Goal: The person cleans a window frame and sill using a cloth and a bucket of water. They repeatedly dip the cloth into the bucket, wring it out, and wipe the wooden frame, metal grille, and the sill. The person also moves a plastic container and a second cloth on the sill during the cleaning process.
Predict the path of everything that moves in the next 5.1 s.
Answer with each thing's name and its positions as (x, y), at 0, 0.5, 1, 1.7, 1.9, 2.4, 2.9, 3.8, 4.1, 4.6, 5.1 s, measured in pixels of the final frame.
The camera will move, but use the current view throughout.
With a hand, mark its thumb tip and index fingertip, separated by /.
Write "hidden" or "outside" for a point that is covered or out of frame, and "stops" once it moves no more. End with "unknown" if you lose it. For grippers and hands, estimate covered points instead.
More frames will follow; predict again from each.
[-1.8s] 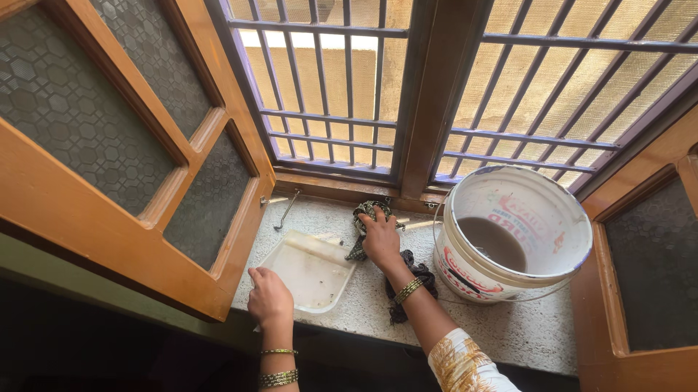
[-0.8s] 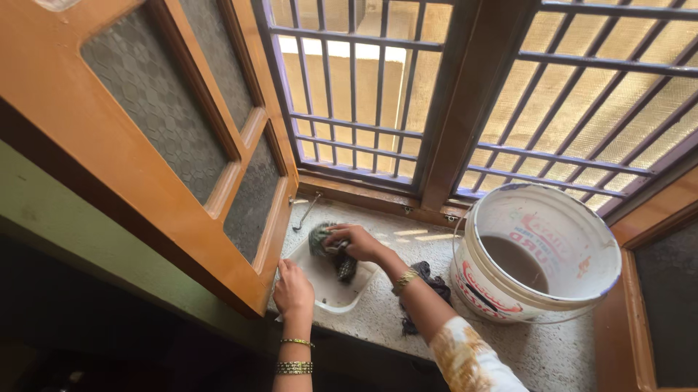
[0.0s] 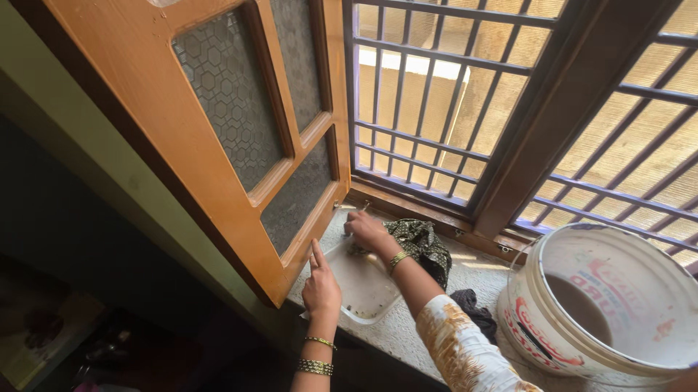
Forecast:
green patterned cloth: (420, 242) (420, 242) (420, 242) (420, 242) (420, 242) (395, 240) (399, 223) (373, 270) (373, 268) (371, 281) (371, 281)
translucent plastic container: (363, 281) (368, 277) (369, 273) (374, 265) (374, 265) (374, 267) (369, 267) (376, 272) (375, 272) (374, 269) (368, 277)
black cleaning cloth: (472, 311) (472, 311) (472, 311) (472, 311) (472, 311) (472, 311) (472, 311) (472, 311) (472, 311) (472, 311) (467, 348)
metal window hook: (359, 215) (344, 203) (341, 207) (343, 205) (341, 205) (352, 213) stops
left hand: (325, 279)/(308, 240) (328, 272)/(304, 237) (327, 267)/(304, 232) (341, 251)/(308, 224) (341, 251)/(308, 223) (342, 257)/(316, 221) (341, 261)/(319, 250) (352, 268)/(328, 267) (353, 274)/(338, 269) (343, 286)/(335, 277) (340, 292)/(327, 283)
right hand: (355, 232)/(348, 233) (348, 203)/(345, 197) (339, 215)/(335, 207) (344, 204)/(340, 202) (343, 203)/(337, 201) (390, 245)/(395, 223) (417, 218)/(415, 204) (372, 280)/(372, 255) (368, 292)/(371, 261) (428, 257)/(431, 242) (438, 322)/(449, 296)

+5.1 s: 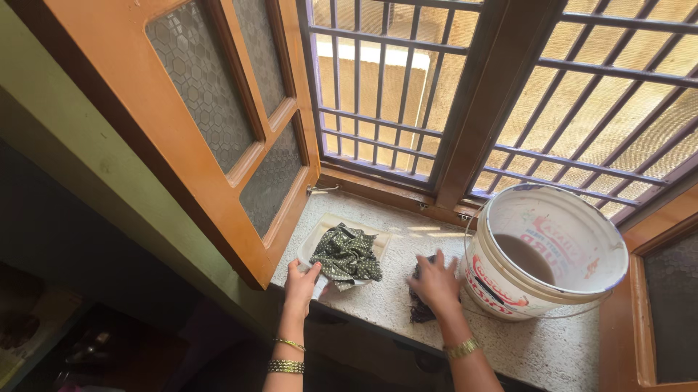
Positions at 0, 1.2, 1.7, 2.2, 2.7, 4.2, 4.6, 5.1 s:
green patterned cloth: (346, 254) (371, 237) (361, 232) (372, 234) (394, 256) (453, 267) (456, 276) (500, 313)
translucent plastic container: (345, 248) (369, 229) (356, 224) (367, 227) (391, 245) (438, 255) (443, 264) (483, 303)
black cleaning cloth: (430, 290) (422, 276) (401, 250) (433, 243) (411, 289) stops
white plastic bucket: (541, 254) (541, 254) (541, 254) (541, 254) (541, 254) (541, 254) (583, 281) (603, 238)
left hand: (318, 264)/(306, 258) (341, 253)/(325, 246) (331, 252)/(316, 245) (343, 253)/(326, 246) (362, 266)/(346, 256) (406, 270)/(406, 273) (409, 272)/(406, 275) (449, 299)/(446, 302)
right hand: (410, 281)/(419, 257) (398, 270)/(396, 249) (378, 240)/(378, 232) (415, 261)/(417, 247) (454, 283)/(453, 272) (540, 303)/(557, 300) (537, 283)/(563, 281) (556, 261)/(590, 265)

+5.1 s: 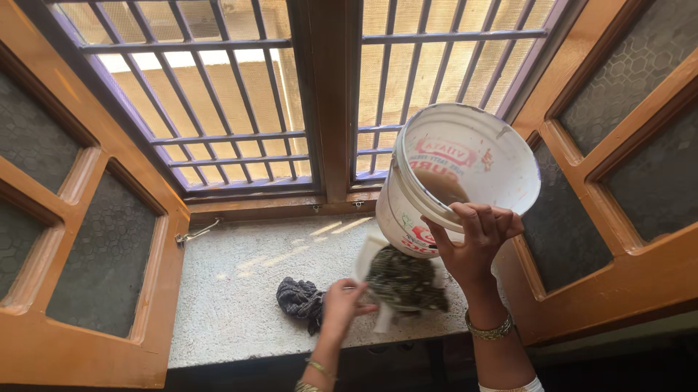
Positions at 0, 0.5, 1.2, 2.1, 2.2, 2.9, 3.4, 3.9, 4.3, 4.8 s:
green patterned cloth: (404, 281) (480, 278) (456, 274) stops
translucent plastic container: (393, 272) (472, 269) (445, 271) stops
black cleaning cloth: (302, 302) (302, 302) (302, 302) (297, 248) (298, 246) (236, 241) (265, 237) (262, 269) (261, 269) (251, 228)
white plastic bucket: (455, 180) (409, 200) (384, 216) stops
left hand: (363, 283)/(362, 286) (427, 290)/(425, 288) (378, 286)/(384, 286) (259, 271)/(253, 271) (261, 271)/(253, 270) (237, 268)/(225, 263) (239, 262)/(232, 257) (241, 271)/(230, 264) (248, 271)/(236, 263) (246, 271)/(236, 267)
right hand: (424, 219)/(450, 211) (390, 240)/(413, 227) (366, 263)/(378, 250) (289, 258)/(287, 240) (292, 260)/(291, 241) (232, 249)/(229, 232) (255, 234)/(255, 217) (265, 289)/(249, 278) (262, 290)/(254, 278) (242, 228)/(238, 229)

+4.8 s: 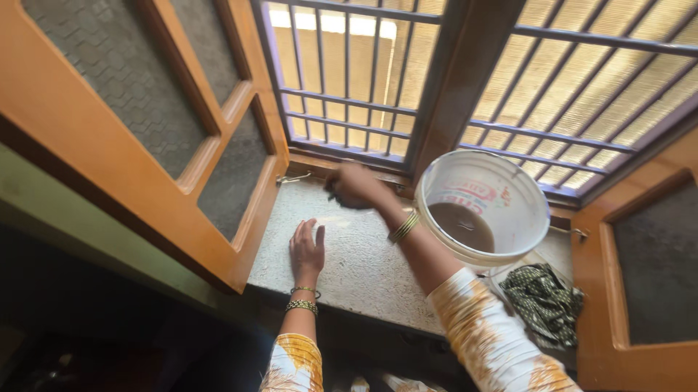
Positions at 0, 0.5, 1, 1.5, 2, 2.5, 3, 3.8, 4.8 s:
black cleaning cloth: (345, 189) (466, 210) (458, 233) (464, 240) (465, 233) (459, 208) (466, 166) (460, 172) (457, 177)
left hand: (323, 227)/(314, 220) (325, 229)/(317, 222) (349, 205)/(341, 200) (468, 202)/(464, 193) (459, 192)/(449, 159) (467, 152)/(451, 152) (443, 136)/(469, 147) (448, 153)/(459, 157) (447, 152)/(455, 158)
right hand: (336, 187)/(331, 186) (454, 193)/(455, 192) (426, 230)/(427, 222) (437, 233)/(435, 225) (451, 218)/(445, 209) (462, 190)/(447, 178) (481, 148)/(468, 145) (451, 140)/(453, 153) (449, 139)/(449, 153)

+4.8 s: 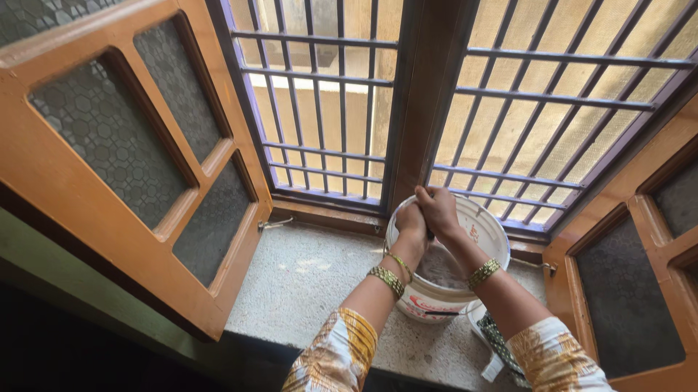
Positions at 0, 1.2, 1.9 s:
black cleaning cloth: (426, 221) outside outside
left hand: (417, 199)/(426, 203) (360, 263)/(344, 239) (372, 270)/(349, 232)
right hand: (417, 187)/(419, 199) outside outside

